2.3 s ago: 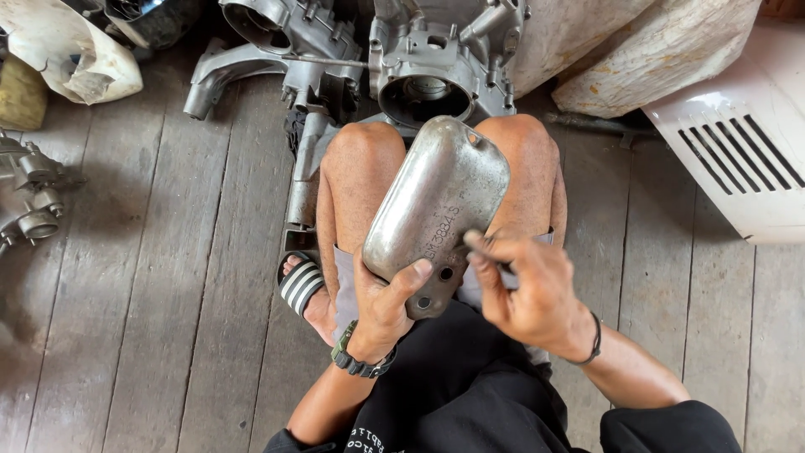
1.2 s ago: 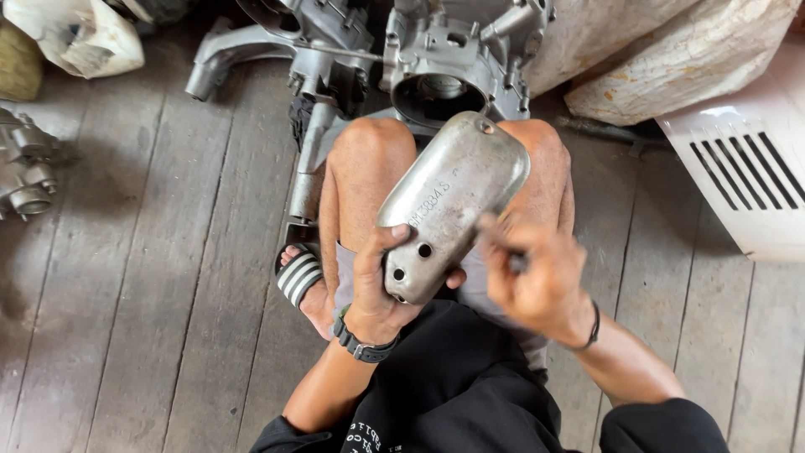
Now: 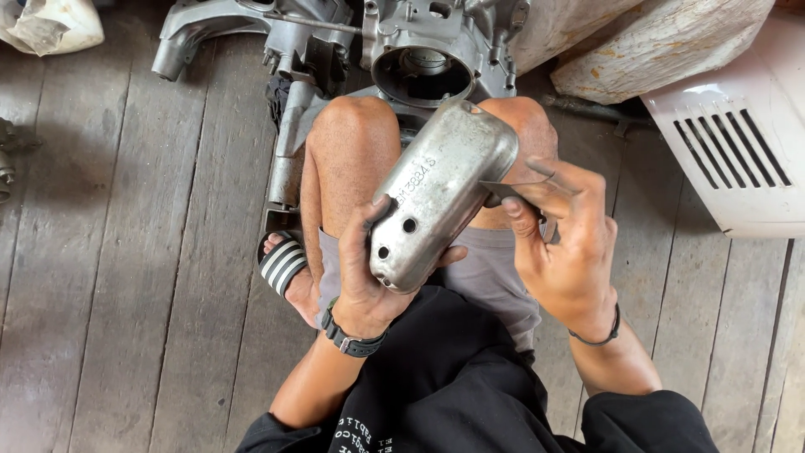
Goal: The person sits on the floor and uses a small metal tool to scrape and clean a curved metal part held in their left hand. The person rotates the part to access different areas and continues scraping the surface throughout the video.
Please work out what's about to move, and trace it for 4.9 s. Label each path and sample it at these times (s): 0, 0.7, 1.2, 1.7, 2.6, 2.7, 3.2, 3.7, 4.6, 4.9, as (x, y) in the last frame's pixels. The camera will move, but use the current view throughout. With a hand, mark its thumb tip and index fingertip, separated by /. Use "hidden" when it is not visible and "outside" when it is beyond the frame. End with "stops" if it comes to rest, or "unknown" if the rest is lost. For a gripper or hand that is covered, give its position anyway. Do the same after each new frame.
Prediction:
curved silver metal cover: (440, 191) (447, 193) (442, 187) (443, 188) (434, 183) (432, 184) (428, 182) (433, 185) (428, 184) (423, 183)
small dark metal scraper: (513, 199) (512, 177) (467, 214) (459, 224) (456, 225) (459, 219) (459, 213) (459, 227) (458, 225) (460, 220)
left hand: (386, 191)/(421, 193) (395, 188)/(418, 192) (391, 179)/(416, 188) (396, 194)/(417, 202) (394, 197)/(408, 198) (395, 194)/(408, 195) (392, 195)/(405, 191) (394, 202)/(408, 201) (391, 200)/(405, 197) (386, 203)/(399, 199)
right hand: (518, 192)/(532, 163) (507, 173)/(519, 178) (464, 208)/(469, 215) (452, 226)/(462, 228) (448, 226)/(459, 227) (452, 216)/(461, 222) (457, 213)/(465, 214) (454, 231)/(468, 231) (454, 229)/(467, 233) (455, 224)/(468, 229)

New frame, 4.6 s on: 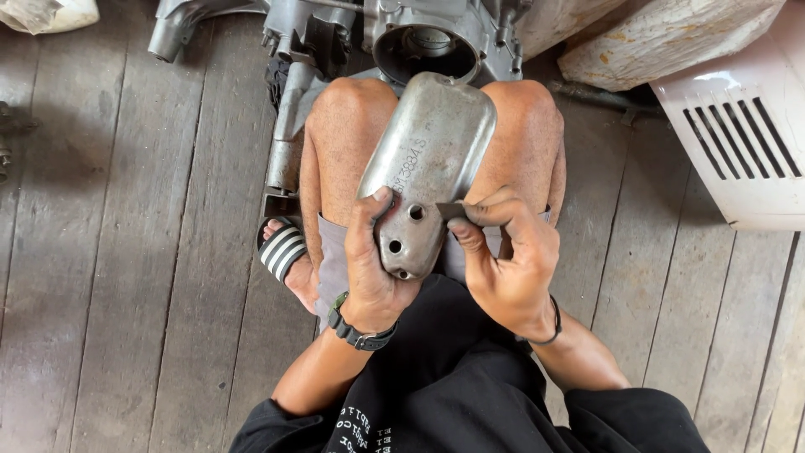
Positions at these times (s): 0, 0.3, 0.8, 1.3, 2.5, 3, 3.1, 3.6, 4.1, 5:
small dark metal scraper: (458, 213) (460, 207) (449, 239) (472, 225) (493, 216) (506, 202) (514, 213) (521, 182) (503, 221) (484, 226)
left hand: (389, 187)/(404, 184) (384, 189)/(397, 186) (379, 186)/(405, 189) (380, 186)/(408, 190) (393, 180)/(372, 169) (399, 196)/(371, 178) (397, 200)/(372, 183) (405, 207)/(379, 179) (398, 213)/(368, 195) (396, 200)/(369, 185)
right hand: (454, 216)/(467, 221) (455, 211)/(469, 217) (445, 251)/(443, 238) (455, 221)/(456, 228) (482, 211)/(479, 221) (497, 204)/(490, 202) (497, 201)/(493, 196) (503, 179)/(509, 177) (490, 224)/(496, 220) (483, 233)/(484, 224)

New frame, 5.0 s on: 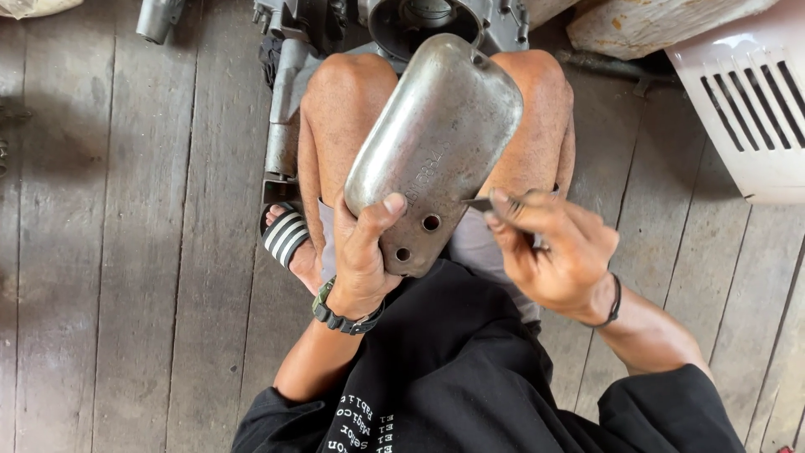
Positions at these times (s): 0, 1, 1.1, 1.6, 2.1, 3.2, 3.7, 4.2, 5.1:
small dark metal scraper: (496, 209) (467, 249) (483, 230) (468, 247) (452, 241) (460, 234) (478, 239) (486, 224) (489, 230)
left hand: (403, 182)/(375, 166) (406, 172)/(386, 162) (402, 173)/(382, 164) (395, 167)/(382, 154) (397, 168)/(403, 169) (413, 174)/(396, 165) (410, 178)/(394, 167) (410, 177)/(379, 175) (413, 192)/(380, 186)
right hand: (495, 216)/(495, 206) (464, 255)/(462, 246) (475, 240)/(479, 230) (462, 254)/(460, 239) (452, 248)/(451, 235) (457, 240)/(460, 237) (473, 245)/(474, 241) (477, 227)/(479, 221) (480, 239)/(482, 226)

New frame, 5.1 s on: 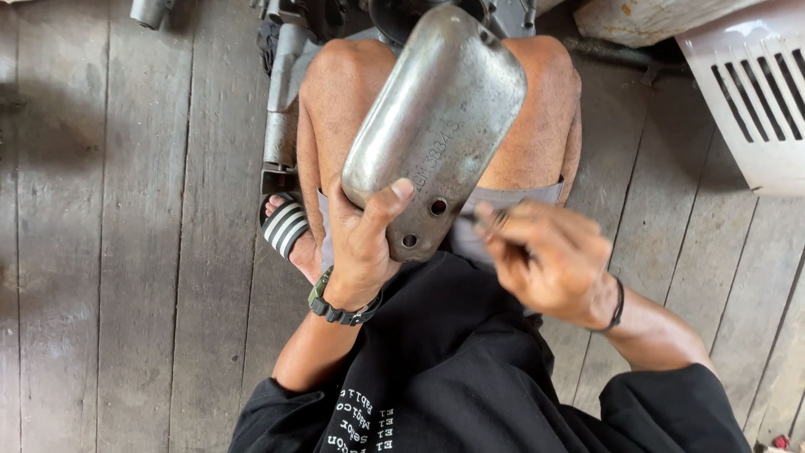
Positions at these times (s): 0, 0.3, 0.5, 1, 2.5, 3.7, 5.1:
curved silver metal cover: (434, 128) (432, 126) (432, 129) (436, 129) (430, 130) (433, 125) (426, 108)
small dark metal scraper: (488, 224) (488, 212) (489, 209) (490, 209) (491, 225) (482, 214) (474, 202)
left hand: (410, 184)/(376, 178) (408, 182)/(371, 178) (411, 180)/(372, 175) (404, 176)/(370, 171) (403, 189)/(360, 184) (408, 189)/(367, 182) (403, 160)/(363, 145)
right hand: (479, 234)/(481, 219) (488, 226)/(488, 210) (486, 217)/(488, 204) (486, 218)/(489, 210) (481, 228)/(484, 219) (481, 209)/(477, 203) (472, 204)/(475, 199)

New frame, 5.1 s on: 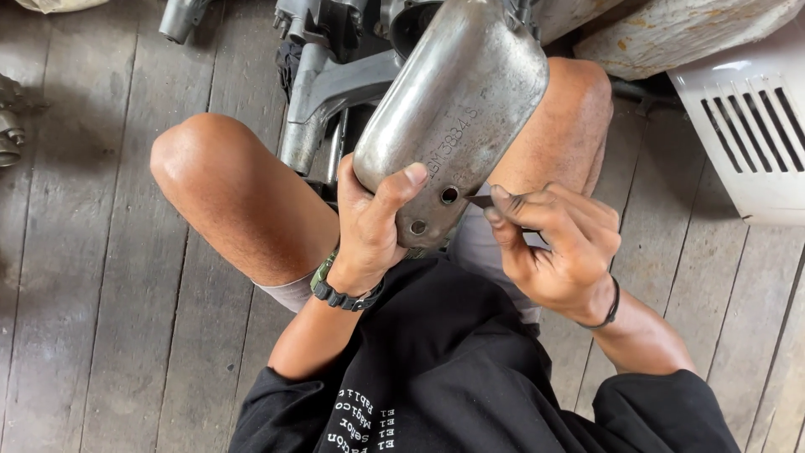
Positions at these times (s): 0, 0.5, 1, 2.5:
curved silver metal cover: (452, 117) (429, 81) (426, 87) (422, 93)
small dark metal scraper: (493, 205) (473, 173) (458, 183) (444, 163)
left hand: (428, 163)/(388, 149) (406, 113)/(376, 109) (397, 111)/(370, 107) (402, 125)/(375, 122)
right hand: (492, 207)/(494, 202) (464, 173)/(468, 173) (449, 182)/(450, 181) (436, 164)/(442, 170)

